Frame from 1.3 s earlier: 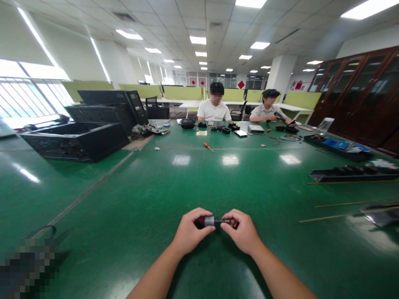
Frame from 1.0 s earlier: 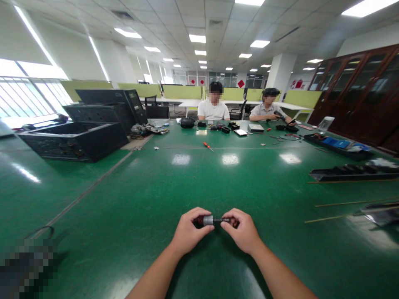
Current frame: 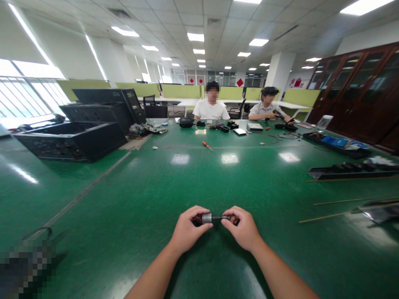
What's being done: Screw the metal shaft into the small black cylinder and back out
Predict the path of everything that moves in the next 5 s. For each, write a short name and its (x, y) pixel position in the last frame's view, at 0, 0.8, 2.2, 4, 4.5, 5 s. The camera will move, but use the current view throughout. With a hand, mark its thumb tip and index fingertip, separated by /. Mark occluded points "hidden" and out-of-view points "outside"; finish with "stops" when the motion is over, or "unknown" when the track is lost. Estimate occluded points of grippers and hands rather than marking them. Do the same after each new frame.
small black and silver cylinder with metal shaft: (207, 218) (206, 219) outside outside (93, 284) (115, 253)
left hand: (211, 225)/(210, 215) (211, 224)/(211, 211) (189, 266)/(191, 231) unknown
right hand: (224, 221)/(223, 219) (227, 212)/(226, 213) (225, 255)/(217, 249) (225, 225)/(218, 223) stops

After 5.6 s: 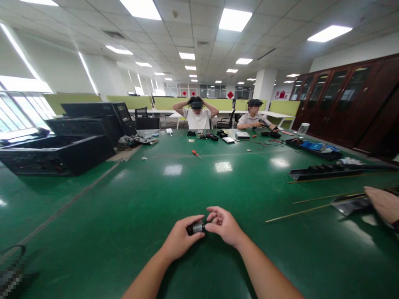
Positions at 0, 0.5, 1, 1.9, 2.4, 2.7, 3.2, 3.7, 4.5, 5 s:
right hand: (206, 229)/(207, 211) (203, 235)/(203, 227) (205, 230)/(203, 227) (205, 229)/(205, 229) (205, 229)/(205, 229) (205, 230)/(205, 229) (206, 229)/(205, 228) (206, 228)/(206, 227) (209, 225)/(208, 224) (211, 222)/(211, 222)

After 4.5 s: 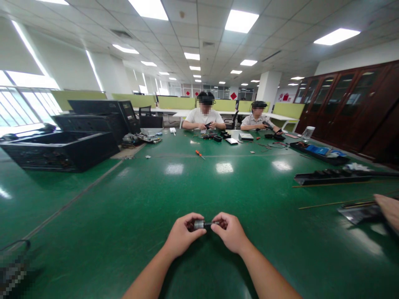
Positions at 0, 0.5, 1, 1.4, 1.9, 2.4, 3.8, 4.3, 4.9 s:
small black and silver cylinder with metal shaft: (199, 224) (198, 223) (190, 213) (174, 214) hidden hidden outside (97, 274) (135, 230)
left hand: (205, 231)/(204, 221) (204, 229)/(203, 219) (196, 213)/(195, 204) (182, 215)/(178, 208) unknown
right hand: (213, 227)/(212, 226) (215, 224)/(215, 223) (240, 199)/(235, 207) (240, 200)/(238, 211) (230, 207)/(229, 210) (215, 233)/(209, 237) (212, 232)/(205, 232) (210, 236)/(204, 235) (212, 234)/(205, 225)

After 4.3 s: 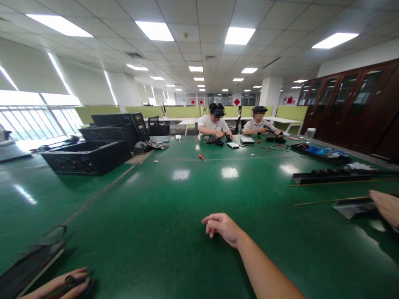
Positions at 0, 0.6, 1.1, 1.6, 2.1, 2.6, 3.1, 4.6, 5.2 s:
small black and silver cylinder with metal shaft: (119, 245) (146, 217) (195, 222) stops
right hand: (207, 224)/(202, 224) (208, 223)/(204, 217) (210, 230)/(207, 213) (207, 227)/(204, 223) stops

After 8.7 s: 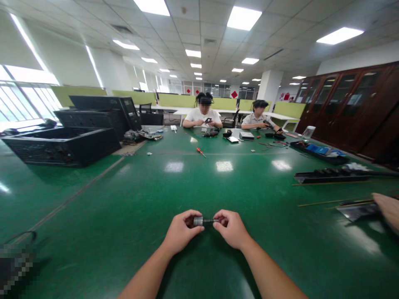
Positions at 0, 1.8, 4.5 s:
small black and silver cylinder with metal shaft: (198, 221) hidden (112, 246)
left hand: (202, 228)/(202, 218) (113, 296)/(106, 267) (124, 249)/(117, 233)
right hand: (215, 224)/(213, 222) (211, 232)/(210, 232) (213, 233)/(208, 217)

